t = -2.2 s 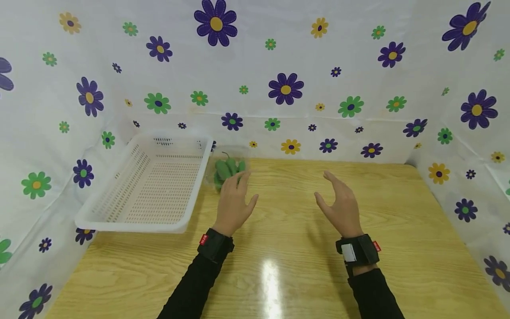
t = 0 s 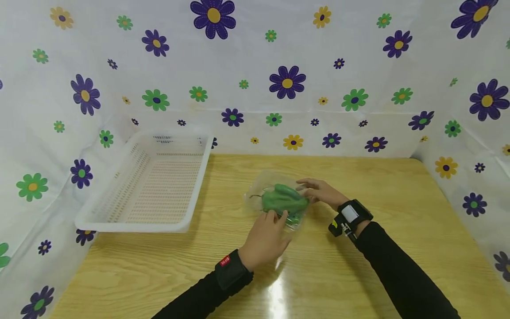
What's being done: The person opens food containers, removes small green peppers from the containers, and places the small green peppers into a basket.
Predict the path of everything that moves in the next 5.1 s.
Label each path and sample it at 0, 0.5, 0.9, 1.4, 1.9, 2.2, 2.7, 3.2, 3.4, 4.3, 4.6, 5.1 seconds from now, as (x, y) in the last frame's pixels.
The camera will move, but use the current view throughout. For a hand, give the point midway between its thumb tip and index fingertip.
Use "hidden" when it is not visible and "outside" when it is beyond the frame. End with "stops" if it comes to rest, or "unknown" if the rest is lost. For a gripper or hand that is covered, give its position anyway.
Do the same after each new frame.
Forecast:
clear plastic clamshell container: (278, 202) (286, 209) (287, 209) (295, 215) stops
large plump green pepper: (284, 203) (295, 209) (296, 210) (306, 214) (309, 216) (315, 213) (313, 214) stops
left hand: (279, 220) (292, 223) (245, 203) (255, 214) (253, 223) (255, 231) (258, 230) (258, 232) (260, 232) (261, 235) stops
right hand: (288, 185) (294, 181) (317, 198) (318, 215) (314, 210) (269, 229) (259, 231) (258, 232) (259, 232) stops

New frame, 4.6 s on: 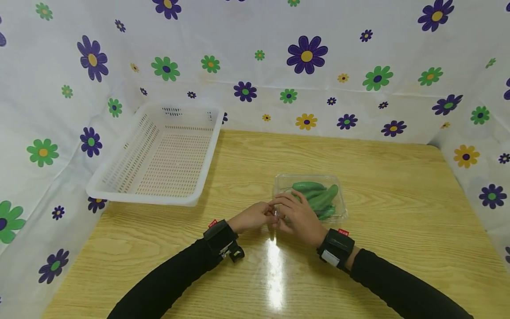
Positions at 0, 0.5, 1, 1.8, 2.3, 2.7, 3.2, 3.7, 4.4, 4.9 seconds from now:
large plump green pepper: (323, 197) (322, 197) (322, 198) (320, 198) (320, 197) (322, 197) (326, 191) (319, 194) (312, 197) (313, 196)
left hand: (270, 217) (271, 218) (269, 219) (269, 214) (270, 212) (266, 213) (266, 212) (267, 211) (257, 201) (285, 213)
right hand: (271, 215) (272, 216) (273, 216) (268, 212) (268, 210) (269, 211) (271, 203) (268, 207) (323, 208) (323, 215)

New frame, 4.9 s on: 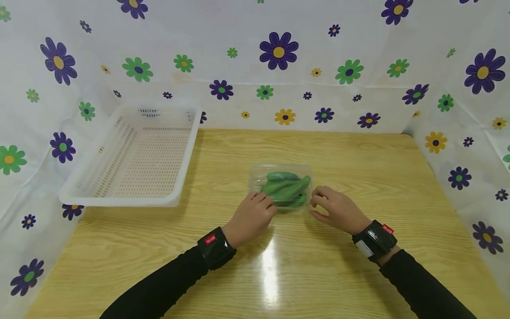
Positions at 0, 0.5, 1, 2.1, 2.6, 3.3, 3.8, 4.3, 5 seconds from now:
left hand: (264, 208) (257, 205) (257, 203) (257, 201) (257, 204) (257, 204) (257, 201) (254, 204) (249, 203)
right hand: (301, 207) (294, 208) (295, 207) (296, 204) (297, 204) (299, 196) (303, 170) (289, 199) (287, 210)

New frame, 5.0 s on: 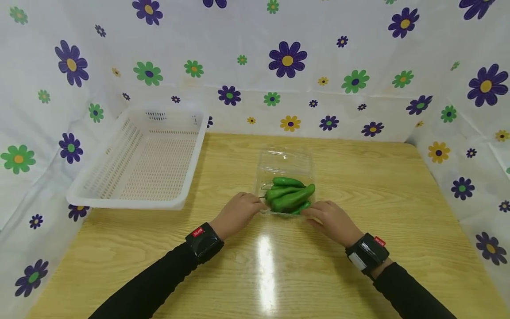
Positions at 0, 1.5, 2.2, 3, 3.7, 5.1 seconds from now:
large plump green pepper: (292, 198) (298, 204) (303, 203) (303, 204) (304, 206) (299, 197)
left hand: (255, 207) (283, 202) (292, 204) (296, 204) (295, 207) (291, 202)

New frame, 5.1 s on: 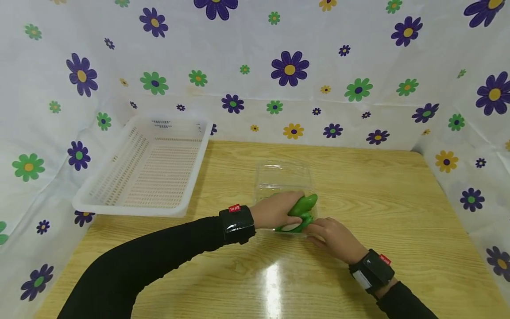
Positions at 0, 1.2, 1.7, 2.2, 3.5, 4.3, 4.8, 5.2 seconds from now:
large plump green pepper: (300, 206) (253, 139) (223, 120) (193, 127) (186, 150) stops
left hand: (293, 210) (249, 145) (220, 128) (192, 134) (185, 156) stops

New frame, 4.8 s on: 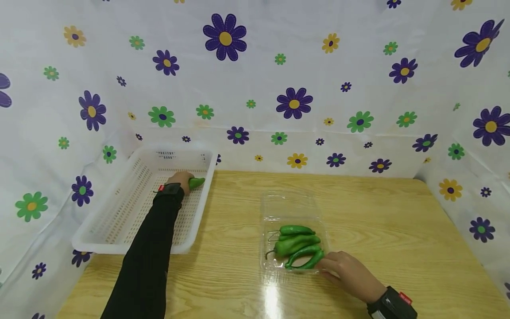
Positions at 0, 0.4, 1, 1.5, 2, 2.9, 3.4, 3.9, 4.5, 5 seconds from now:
slender curved green pepper: (303, 252) (303, 252) (303, 252) (303, 252) (303, 252) (303, 252) (303, 252) (316, 253) stops
left hand: (189, 185) (188, 184) (190, 182) (187, 178) (187, 169) (286, 218) (290, 235) (302, 250) (303, 254) (307, 253)

